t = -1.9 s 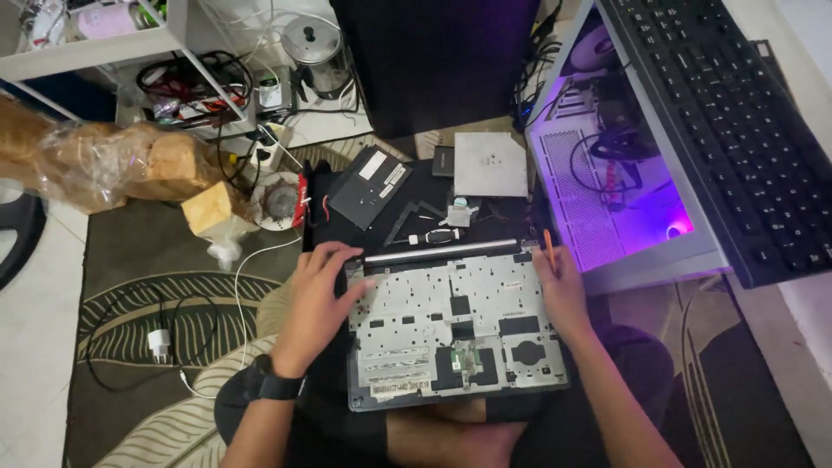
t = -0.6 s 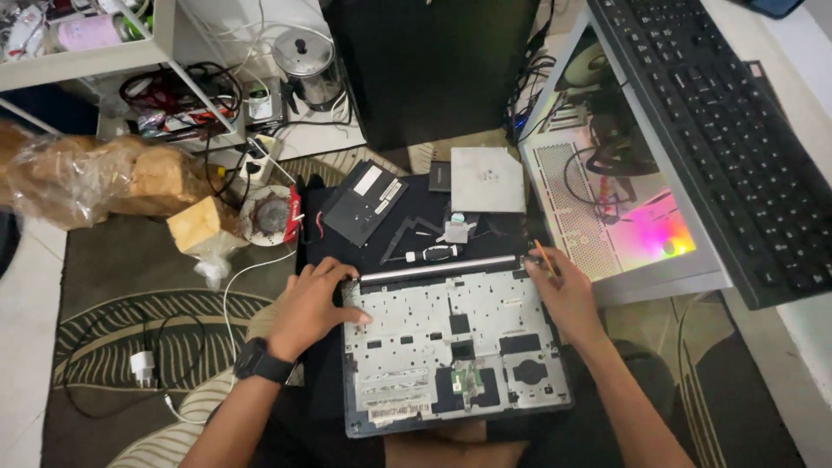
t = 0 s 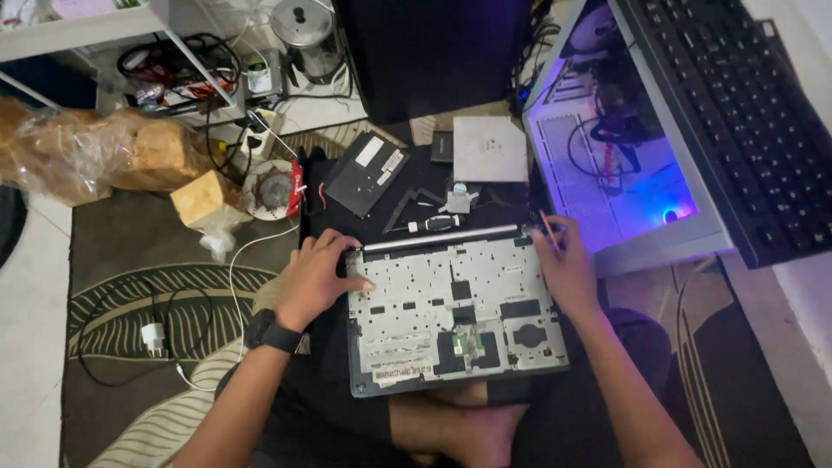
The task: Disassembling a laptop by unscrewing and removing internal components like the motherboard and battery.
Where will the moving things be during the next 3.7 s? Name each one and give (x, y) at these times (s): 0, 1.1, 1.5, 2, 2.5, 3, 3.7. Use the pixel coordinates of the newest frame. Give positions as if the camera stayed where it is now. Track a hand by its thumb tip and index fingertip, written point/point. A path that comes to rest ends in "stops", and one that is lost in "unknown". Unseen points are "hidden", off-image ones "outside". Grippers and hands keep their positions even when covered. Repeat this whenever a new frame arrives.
orange plastic pry tool: (549, 230) (547, 234) (543, 234) (544, 239) (553, 263) stops
left hand: (369, 287)/(357, 250) (524, 238)/(519, 224) (526, 240)/(517, 226) (510, 275)/(503, 249) unknown
right hand: (534, 235)/(546, 224) (536, 238)/(535, 250) (534, 241)/(536, 245) (538, 241)/(538, 247) (542, 262)/(541, 270) (539, 263)/(542, 266) (532, 267)/(546, 276)

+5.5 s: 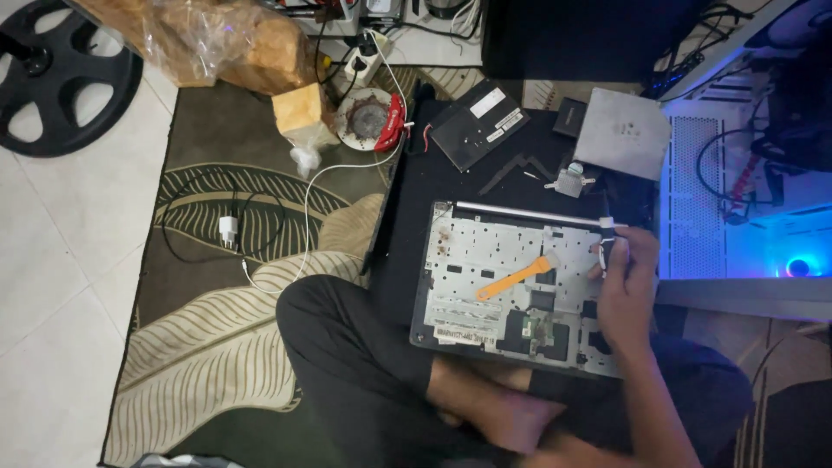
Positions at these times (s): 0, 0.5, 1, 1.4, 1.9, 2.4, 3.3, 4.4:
black and white screwdriver: (608, 250) (605, 248) (611, 250) (613, 250) (607, 250) (606, 250) (602, 251) (649, 245)
right hand: (633, 245)/(623, 233) (631, 244)/(621, 230) (611, 256)/(610, 238) (638, 247)/(618, 230) (631, 244)/(614, 228) (628, 242)/(613, 230) (623, 243)/(611, 229) (623, 256)/(659, 229)

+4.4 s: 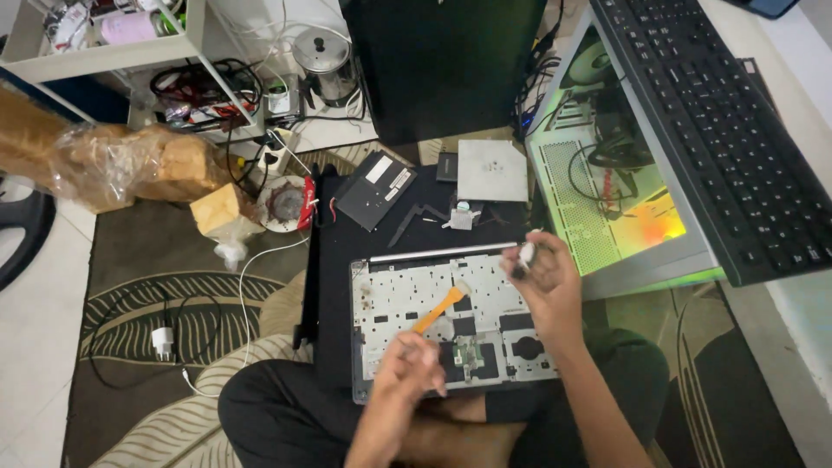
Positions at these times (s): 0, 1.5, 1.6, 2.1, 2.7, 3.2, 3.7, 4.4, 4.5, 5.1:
black and white screwdriver: (524, 259) (564, 391) (559, 389) (559, 387) (666, 409) (675, 462) (654, 446) (588, 237) (578, 230) (560, 234)
left hand: (433, 356)/(428, 355) (489, 406)/(472, 403) (489, 404)/(473, 403) (489, 402)/(471, 402) (510, 380)/(489, 374) (514, 390)/(494, 381) (513, 390)/(491, 382) (415, 326)/(421, 307) (421, 324)/(421, 303) (426, 330)/(430, 305)
right hand: (506, 274)/(524, 244) (543, 398)/(601, 360) (537, 399)/(595, 360) (539, 396)/(598, 359) (630, 399)/(679, 390) (612, 461)/(585, 406) (591, 447)/(574, 406) (564, 243)/(624, 220) (558, 234)/(607, 209) (538, 241)/(572, 215)

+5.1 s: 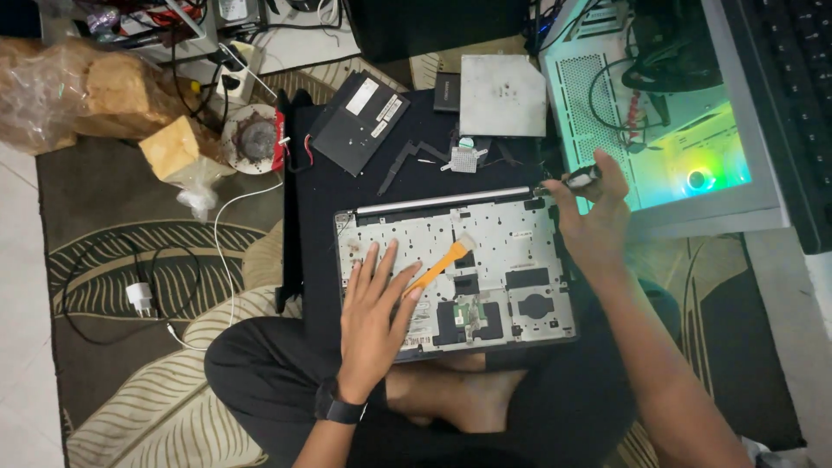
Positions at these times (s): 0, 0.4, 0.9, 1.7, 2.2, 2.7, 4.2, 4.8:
right hand: (549, 187)/(597, 156) (551, 198)/(576, 159) (542, 192)/(580, 159) (543, 191)/(593, 154) (559, 188)/(594, 150) (557, 193)/(583, 160) (551, 188)/(593, 149) (560, 191)/(605, 150)

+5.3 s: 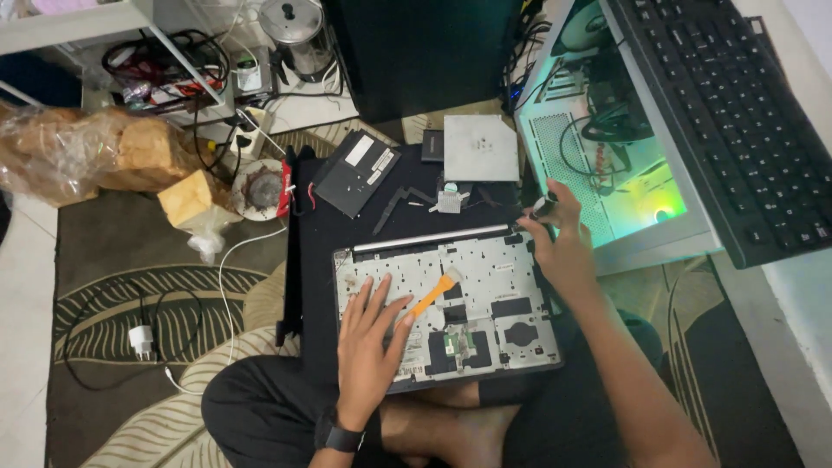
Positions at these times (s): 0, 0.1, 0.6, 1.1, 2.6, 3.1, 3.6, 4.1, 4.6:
black and white screwdriver: (541, 207) (542, 211) (545, 209) (539, 210) (537, 210) (538, 210) (539, 217) (499, 273) (492, 272)
left hand: (411, 320)/(415, 298) (411, 320)/(415, 297) (411, 323)/(415, 297) (366, 222)/(368, 216) (591, 370)/(604, 390) unknown
right hand: (525, 222)/(545, 183) (522, 227)/(549, 186) (528, 224)/(555, 188) (525, 221)/(552, 186) (523, 221)/(549, 186) (524, 222)/(549, 185) (527, 231)/(524, 222) (477, 282)/(530, 242) (469, 283)/(514, 244)

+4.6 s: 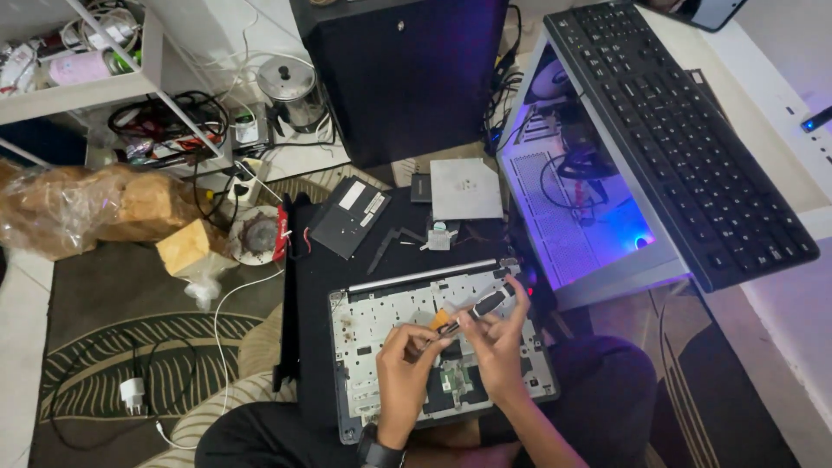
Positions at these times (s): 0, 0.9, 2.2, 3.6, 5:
black and white screwdriver: (484, 306) (484, 306) (450, 278) (336, 283) (337, 282)
left hand: (445, 340)/(439, 344) (442, 339)/(435, 340) (410, 344)/(401, 311) stops
right hand: (462, 318)/(502, 278) (466, 319)/(499, 276) (422, 288)/(476, 242) (327, 302)/(327, 265) (329, 298)/(328, 263)

